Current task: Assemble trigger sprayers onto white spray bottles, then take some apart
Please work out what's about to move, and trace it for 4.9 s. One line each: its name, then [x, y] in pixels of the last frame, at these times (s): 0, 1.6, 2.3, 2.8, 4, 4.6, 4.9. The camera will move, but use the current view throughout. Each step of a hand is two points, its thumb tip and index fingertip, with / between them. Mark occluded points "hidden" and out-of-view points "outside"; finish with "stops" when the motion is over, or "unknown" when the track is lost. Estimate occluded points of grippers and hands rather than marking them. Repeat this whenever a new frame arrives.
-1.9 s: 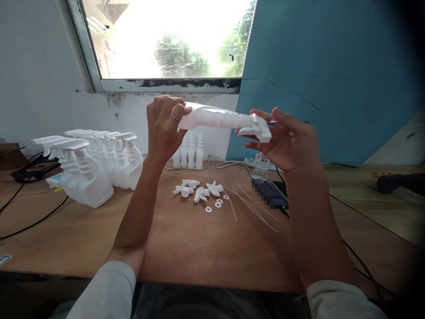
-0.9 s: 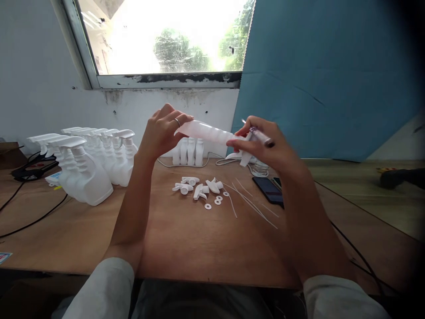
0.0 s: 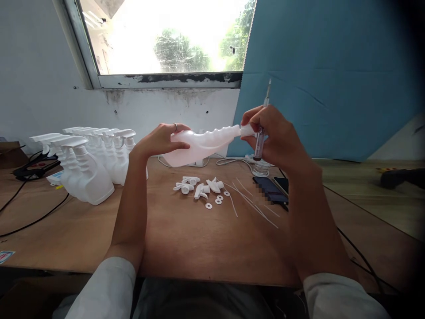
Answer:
white plastic bottle: [194, 146] [168, 150] [166, 140] stops
white trigger sprayer head: [249, 131] hidden [222, 134] [220, 144] [210, 162] [200, 147] [204, 157]
clear-handled screwdriver: [263, 124] hidden [247, 132] [244, 136] [267, 129] [248, 152] [259, 130]
thin white dip tube: hidden hidden [222, 92] hidden [252, 98] [240, 214] [240, 214]
left hand: [187, 147]/[190, 134] [167, 143]/[163, 142] [231, 138]/[230, 125] [219, 149]/[220, 149] [211, 163]/[199, 167] [205, 154]/[201, 150] [203, 163]/[206, 156]

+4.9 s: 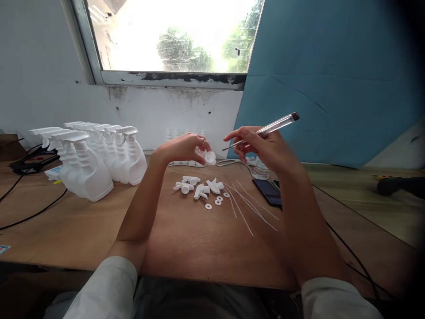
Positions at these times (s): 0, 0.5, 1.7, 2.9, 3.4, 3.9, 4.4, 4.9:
white trigger sprayer head: [206, 157] [210, 149] [212, 135] [212, 153] [214, 155] [207, 158] [196, 165] [203, 169]
clear-handled screwdriver: [264, 131] [246, 142] [240, 151] [249, 135] [239, 138] [236, 142] [247, 137] [245, 169]
white ring gasket: hidden hidden hidden [216, 152] [218, 153] [220, 149] [233, 204] [233, 204]
left hand: [205, 163]/[209, 156] [207, 154]/[212, 150] [219, 140]/[212, 140] [215, 163]/[203, 162] [216, 166]/[212, 164] [209, 168]/[192, 163] [195, 175]/[192, 172] [202, 175]/[203, 170]
right hand: [237, 128]/[227, 143] [221, 143]/[224, 149] [224, 138]/[227, 149] [227, 133]/[235, 144] [223, 136]/[229, 143] [224, 137]/[229, 145] [228, 143]/[237, 151] [234, 187]/[238, 190]

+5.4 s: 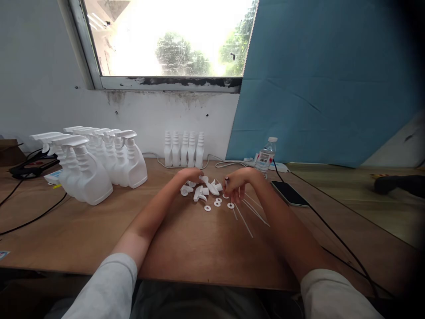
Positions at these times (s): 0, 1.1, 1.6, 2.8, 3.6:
clear-handled screwdriver: [227, 181] [253, 168] [246, 143] [280, 130] [266, 126]
white plastic bottle: [94, 183] hidden [141, 176] [204, 137] [198, 139]
white trigger sprayer head: [73, 143] hidden [141, 119] [266, 124] [254, 142]
right hand: [224, 202]/[227, 198] [239, 182]/[232, 182] [229, 148]/[229, 155] [243, 135]/[253, 125] [235, 148]/[243, 136]

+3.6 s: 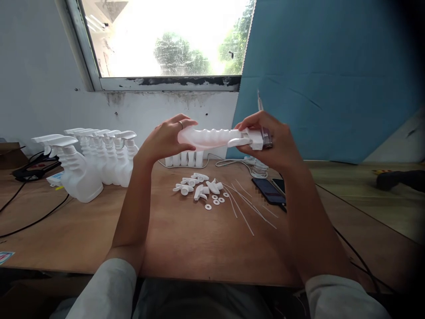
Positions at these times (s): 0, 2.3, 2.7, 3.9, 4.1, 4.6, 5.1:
clear-handled screwdriver: [264, 124] hidden [403, 86] [252, 122] [265, 118] [243, 135] [245, 130]
white plastic bottle: [196, 138] [155, 151] [156, 151] [155, 154] stops
white trigger sprayer head: [251, 140] hidden [346, 111] [226, 144] [215, 127] [216, 127] [214, 130]
thin white dip tube: hidden hidden [244, 106] [216, 155] [212, 161] [248, 160] [250, 167]
left hand: [195, 148]/[199, 128] [159, 160]/[153, 153] [161, 168]/[151, 155] [237, 148]/[230, 141] [219, 127]/[216, 127] [216, 134]/[213, 126] [213, 136]/[222, 126]

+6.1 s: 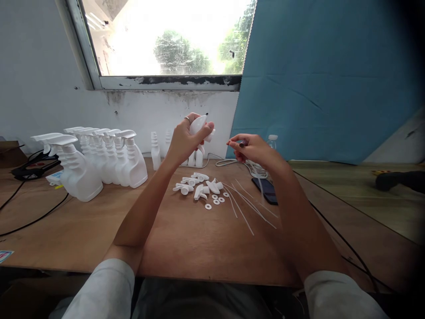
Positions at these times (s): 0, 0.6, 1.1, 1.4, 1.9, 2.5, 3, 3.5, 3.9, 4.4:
clear-handled screwdriver: [242, 144] [247, 138] [232, 143] [222, 151] [218, 150] [242, 144] [229, 152] [237, 142] [232, 140] [231, 138]
white trigger sprayer head: [201, 127] [197, 142] [198, 144] [195, 141] [190, 141] [198, 145] [198, 144] [197, 145] [198, 149] [199, 149]
thin white dip tube: [258, 175] [239, 189] stops
left hand: [215, 122]/[206, 129] [203, 132]/[200, 135] [205, 130]/[196, 133] [200, 127]/[191, 131] [193, 128]/[185, 129] [206, 135]/[198, 134] [202, 132]/[195, 131] [206, 133]/[199, 134] [210, 140]/[203, 143] [210, 141]/[204, 143]
right hand: [224, 141]/[229, 146] [247, 118]/[227, 130] [222, 141]/[222, 147] [214, 152]/[216, 157] [210, 151]/[212, 157] [233, 139]/[234, 149] [218, 150]/[225, 158] [231, 137]/[233, 146] [227, 134]/[233, 144] [228, 131]/[231, 140]

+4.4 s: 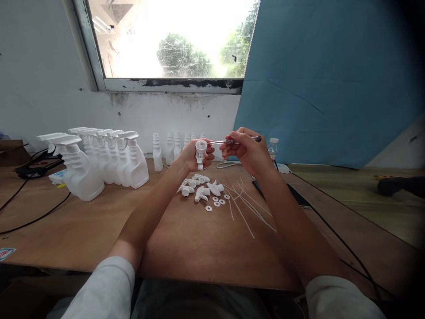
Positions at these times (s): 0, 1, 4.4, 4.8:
clear-handled screwdriver: [232, 141] [247, 157] [258, 181] [259, 175]
white trigger sprayer head: [201, 151] [194, 181] [177, 181] [177, 181]
white ring gasket: [201, 144] [192, 214] stops
white spray bottle with trigger: [84, 175] [84, 175] hidden [130, 184]
left hand: [212, 143]/[206, 146] [206, 180]/[201, 175] unknown
right hand: [230, 134]/[233, 143] [232, 162]/[238, 170] [250, 193]/[233, 189] [248, 187]/[240, 189]

